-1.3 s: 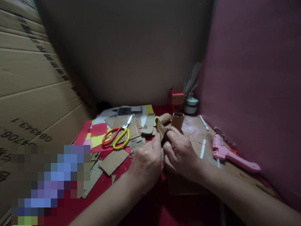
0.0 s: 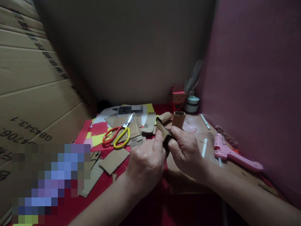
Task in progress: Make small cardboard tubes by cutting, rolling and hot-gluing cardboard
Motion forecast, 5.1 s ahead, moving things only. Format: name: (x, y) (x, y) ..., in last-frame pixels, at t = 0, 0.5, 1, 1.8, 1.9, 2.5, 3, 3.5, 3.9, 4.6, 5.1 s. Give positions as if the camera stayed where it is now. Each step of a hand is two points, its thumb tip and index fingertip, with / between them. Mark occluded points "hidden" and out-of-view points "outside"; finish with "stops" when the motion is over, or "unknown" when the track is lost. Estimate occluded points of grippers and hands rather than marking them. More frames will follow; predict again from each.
corrugated cardboard piece with black print: (165, 133) (166, 133) (164, 131) (169, 131) (170, 132) (169, 130) (173, 128) (175, 127) (177, 127) (170, 130) (174, 128)
plain corrugated cardboard layer: hidden hidden hidden (162, 129) (161, 130) (159, 128) (159, 127) (158, 125) (161, 124) (144, 125) (125, 113)
left hand: (163, 145)/(162, 131) (162, 146)/(164, 131) (161, 142)/(160, 130) (159, 140)/(162, 137) (157, 138)/(160, 136) (159, 140)/(160, 132) (159, 138)/(161, 128) (155, 133)/(160, 127) (156, 135)/(161, 127) (149, 130)/(148, 134) (134, 120)/(131, 112)
right hand: (171, 138)/(166, 142) (171, 138)/(168, 144) (167, 136)/(166, 141) (168, 136)/(168, 145) (169, 135)/(170, 145) (161, 140)/(161, 138) (165, 136)/(163, 142) (169, 134)/(170, 140) (171, 137)/(171, 141) (174, 135)/(175, 139) (176, 140)/(171, 141)

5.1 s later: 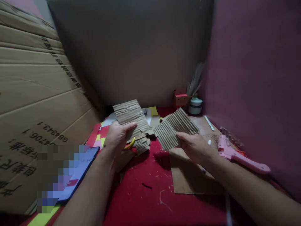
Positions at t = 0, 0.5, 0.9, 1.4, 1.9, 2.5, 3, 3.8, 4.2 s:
corrugated cardboard piece with black print: (176, 129) (168, 130) (162, 136) (160, 142) (151, 146) (152, 158) (169, 151) (165, 123) (166, 124)
plain corrugated cardboard layer: (131, 116) (133, 127) stops
left hand: (138, 122)/(136, 115) (154, 128)/(154, 137) (153, 127)/(155, 128) (152, 128)/(152, 128) (147, 131)/(147, 134) (146, 129)/(147, 135) (156, 142)/(159, 143) (155, 132)/(158, 125) (164, 136)/(164, 133)
right hand: (178, 141)/(173, 141) (175, 131)/(170, 130) (171, 138)/(168, 135) (167, 140)/(166, 146) (172, 149)/(161, 137) (164, 163)/(160, 170) (173, 138)/(173, 140) (173, 139)/(165, 132) (174, 131)/(172, 132)

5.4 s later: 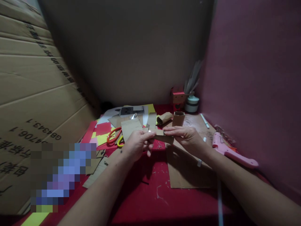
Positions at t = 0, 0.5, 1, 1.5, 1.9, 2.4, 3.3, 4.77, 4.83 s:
corrugated cardboard piece with black print: (164, 136) (160, 130) (161, 130) (161, 129) (161, 129) (163, 131) (163, 127) (160, 132) (161, 131)
left hand: (158, 132)/(155, 139) (156, 129)/(156, 132) (155, 130)/(156, 133) (155, 130)/(153, 135) (155, 130)/(154, 133) (157, 131)/(156, 134) (159, 137)/(161, 135) (154, 132)/(155, 132) (154, 132)/(155, 132)
right hand: (173, 136)/(163, 135) (169, 131)/(172, 136) (169, 132)/(170, 133) (170, 131)/(171, 130) (170, 133)/(171, 129) (175, 133)/(177, 132) (172, 131)/(177, 127) (165, 138)/(172, 135) (165, 137)/(172, 135)

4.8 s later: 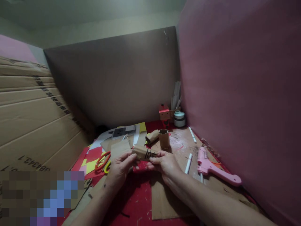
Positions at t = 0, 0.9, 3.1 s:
corrugated cardboard piece with black print: (145, 154) (147, 154) (146, 163)
pink hot glue gun: (210, 168) (210, 168) (171, 186)
left hand: (137, 156)/(139, 155) (143, 160)/(147, 156) (141, 164)/(146, 161)

